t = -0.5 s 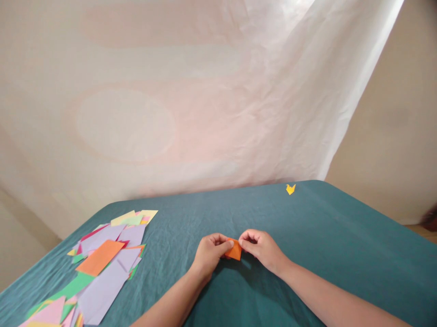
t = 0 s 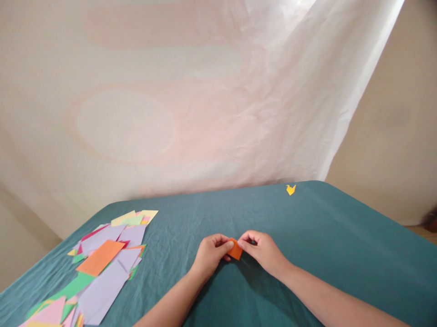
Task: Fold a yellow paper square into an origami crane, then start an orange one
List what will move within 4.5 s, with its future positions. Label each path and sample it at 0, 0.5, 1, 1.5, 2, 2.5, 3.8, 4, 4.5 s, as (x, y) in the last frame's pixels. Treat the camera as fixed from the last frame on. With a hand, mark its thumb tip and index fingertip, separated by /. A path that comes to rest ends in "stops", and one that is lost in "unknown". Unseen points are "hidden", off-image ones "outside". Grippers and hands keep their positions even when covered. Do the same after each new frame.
small folded orange paper: (235, 249) (242, 250) (236, 245) (233, 239) (233, 240) (234, 241) (234, 238) stops
left hand: (234, 244)/(234, 247) (237, 248)/(236, 253) (231, 238)/(229, 238) (234, 243)/(233, 241) (235, 244)/(233, 241) (234, 243)/(230, 230) (235, 248)/(236, 239) stops
right hand: (241, 242)/(241, 248) (241, 241)/(240, 245) (242, 238)/(243, 243) (244, 238)/(239, 236) (244, 239)/(238, 237) (246, 244)/(238, 239) stops

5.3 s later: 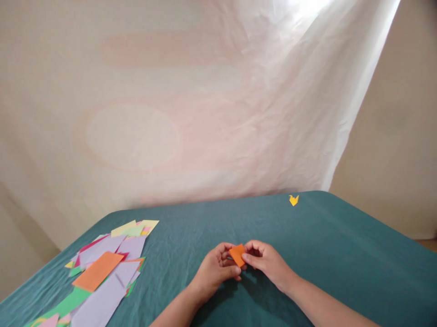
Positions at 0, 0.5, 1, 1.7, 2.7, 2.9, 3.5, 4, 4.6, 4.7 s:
left hand: (242, 272)/(238, 252) (242, 270)/(240, 248) (240, 266)/(238, 256) (240, 260)/(235, 261) (239, 255)/(235, 258) (240, 258)/(236, 260) (239, 256)/(240, 258) stops
right hand: (243, 255)/(244, 258) (244, 256)/(245, 258) (239, 268)/(241, 266) (241, 260)/(243, 263) (243, 255)/(243, 257) (243, 257)/(242, 243) (242, 256)/(243, 260) (242, 258)/(243, 261) (244, 254)/(243, 255) (245, 254)/(243, 256)

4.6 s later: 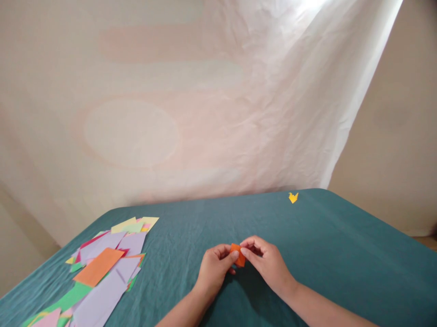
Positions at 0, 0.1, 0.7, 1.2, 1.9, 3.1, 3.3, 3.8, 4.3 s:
left hand: (239, 252)/(241, 256) (239, 252)/(241, 256) (239, 258)/(241, 264) (236, 259)/(237, 265) (229, 244)/(230, 251) (236, 248)/(233, 255) (231, 245)/(230, 254) (242, 260)/(237, 260) (239, 255)/(233, 253)
right hand: (244, 250)/(242, 251) (244, 250)/(243, 251) (242, 252)/(241, 257) (243, 252)/(242, 256) (241, 256)/(245, 262) (238, 258)/(245, 267) (239, 259)/(243, 267) (239, 256)/(245, 263) (240, 253)/(245, 261)

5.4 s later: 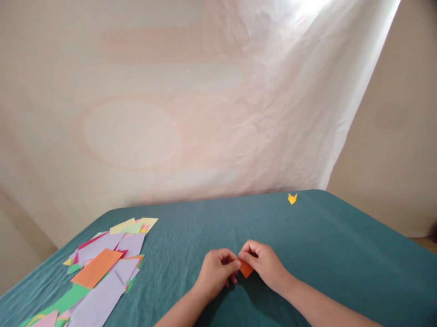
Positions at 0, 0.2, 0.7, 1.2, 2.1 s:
small folded orange paper: (246, 267) (243, 263) (238, 251) (246, 271) (242, 268)
left hand: (241, 265)/(240, 269) (236, 259)/(235, 265) (232, 249)/(231, 256) (241, 261)/(239, 268) (238, 276)/(247, 269)
right hand: (240, 254)/(243, 262) (242, 249)/(244, 256) (237, 260)/(240, 269) (241, 255)/(241, 254) (249, 262)/(247, 266)

